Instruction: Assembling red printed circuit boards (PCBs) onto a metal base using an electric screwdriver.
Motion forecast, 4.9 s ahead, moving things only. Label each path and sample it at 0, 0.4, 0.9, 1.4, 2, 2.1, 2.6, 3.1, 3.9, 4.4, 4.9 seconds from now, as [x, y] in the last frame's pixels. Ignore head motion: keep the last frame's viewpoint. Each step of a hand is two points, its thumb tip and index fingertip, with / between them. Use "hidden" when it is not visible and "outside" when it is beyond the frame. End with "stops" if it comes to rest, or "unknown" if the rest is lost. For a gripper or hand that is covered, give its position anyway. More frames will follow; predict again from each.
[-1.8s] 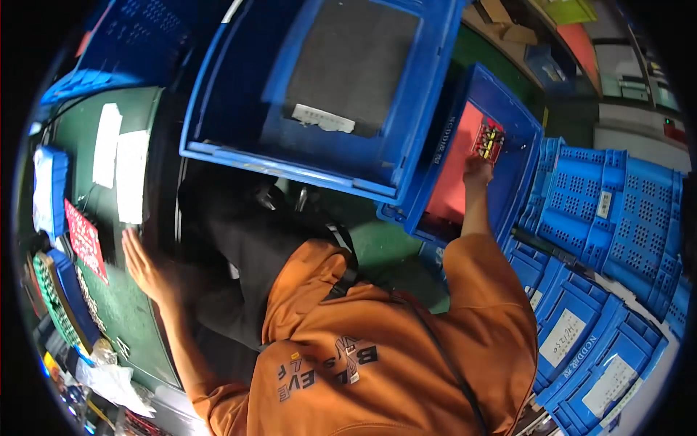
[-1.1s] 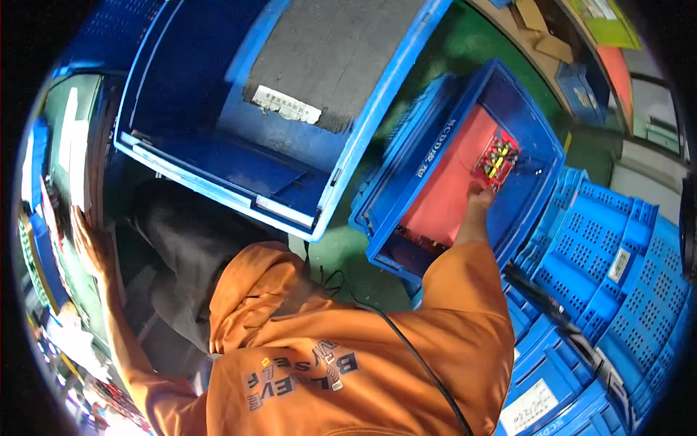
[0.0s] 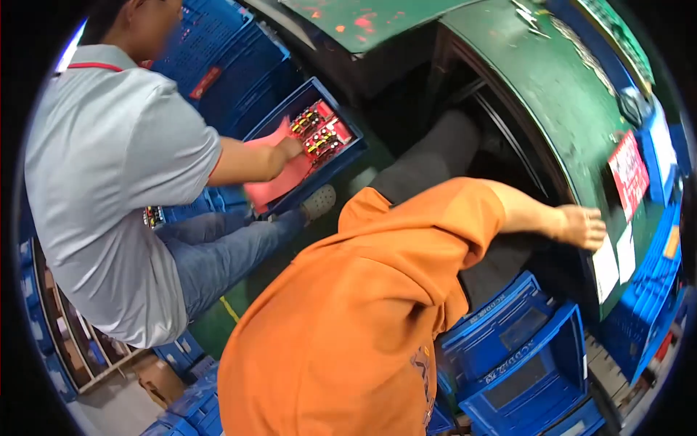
red circuit board with yellow components: [452, 378] [511, 307] [575, 160] [577, 96] [605, 54] [603, 69] [588, 92] stops
left hand: [590, 240]/[598, 239] [586, 256]/[598, 247] [535, 98]/[545, 103] [561, 38]/[563, 42] [590, 47]/[607, 52] [588, 70]/[602, 72] [558, 90]/[566, 82] [536, 41]/[535, 37] [522, 33]/[523, 35] [570, 56]/[566, 49] [583, 52]/[582, 50]
right hand: [537, 358]/[556, 351] [573, 398]/[592, 393] [578, 229]/[587, 219] [583, 166]/[590, 157] [554, 169]/[551, 157] [543, 184]/[539, 172] [550, 212]/[544, 200] [666, 236]/[665, 227] unknown

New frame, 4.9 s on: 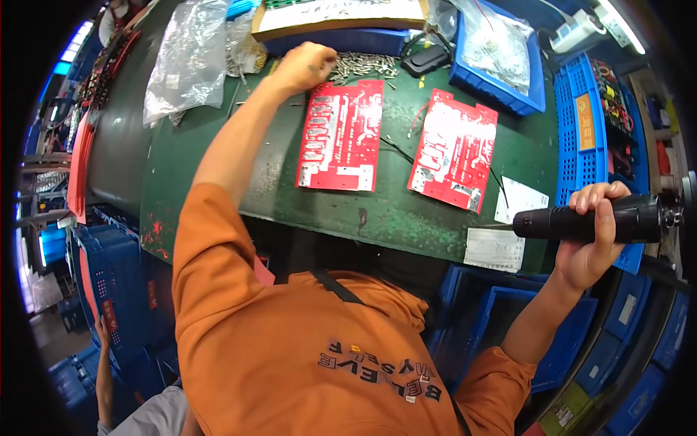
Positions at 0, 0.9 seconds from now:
black electric screwdriver: [591, 222] [575, 223]
left hand: [334, 63]/[334, 60] [407, 213]/[398, 204]
right hand: [605, 209]/[611, 187] [618, 221]/[615, 187]

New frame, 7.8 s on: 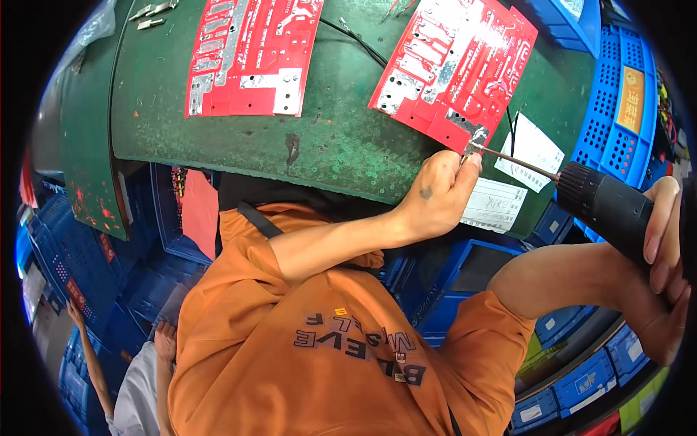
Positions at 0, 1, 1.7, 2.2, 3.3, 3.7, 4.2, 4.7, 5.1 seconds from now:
black electric screwdriver: [621, 213] [617, 216] [642, 331] [620, 344] [598, 359] [596, 341] [583, 360] [577, 362] [581, 343]
silver metal terminal post: [163, 8] [163, 8] [163, 8] [163, 8] [163, 8] [163, 8] [178, 10] [366, 131] [370, 139]
left hand: [477, 159]/[473, 180] [472, 155]/[466, 180] outside outside unknown

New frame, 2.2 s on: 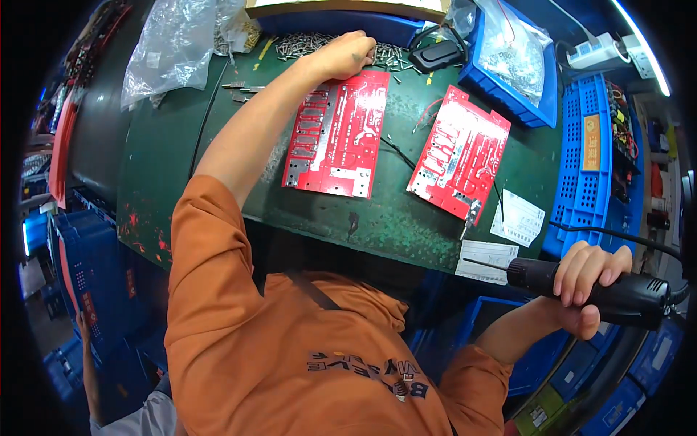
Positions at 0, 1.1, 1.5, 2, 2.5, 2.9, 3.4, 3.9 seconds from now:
black electric screwdriver: [586, 289] [578, 309] [563, 290] [565, 312] [561, 315] [554, 296] [558, 292] [554, 282]
silver metal terminal post: [253, 89] [253, 89] [253, 89] [284, 104] [401, 213] [406, 217] stops
left hand: [369, 61]/[367, 54] [277, 41]/[284, 40] [241, 81]/[245, 76] [277, 121]/[282, 113] [404, 233]/[408, 230] [409, 230]/[413, 228] [412, 236]/[419, 242] [420, 231]/[429, 247]
right hand: [582, 316]/[610, 277] [582, 331]/[607, 294] [579, 312]/[599, 273] [578, 331]/[600, 294] [569, 343]/[597, 303] [624, 371]/[645, 314] [633, 365]/[647, 315] [643, 327]/[650, 269]

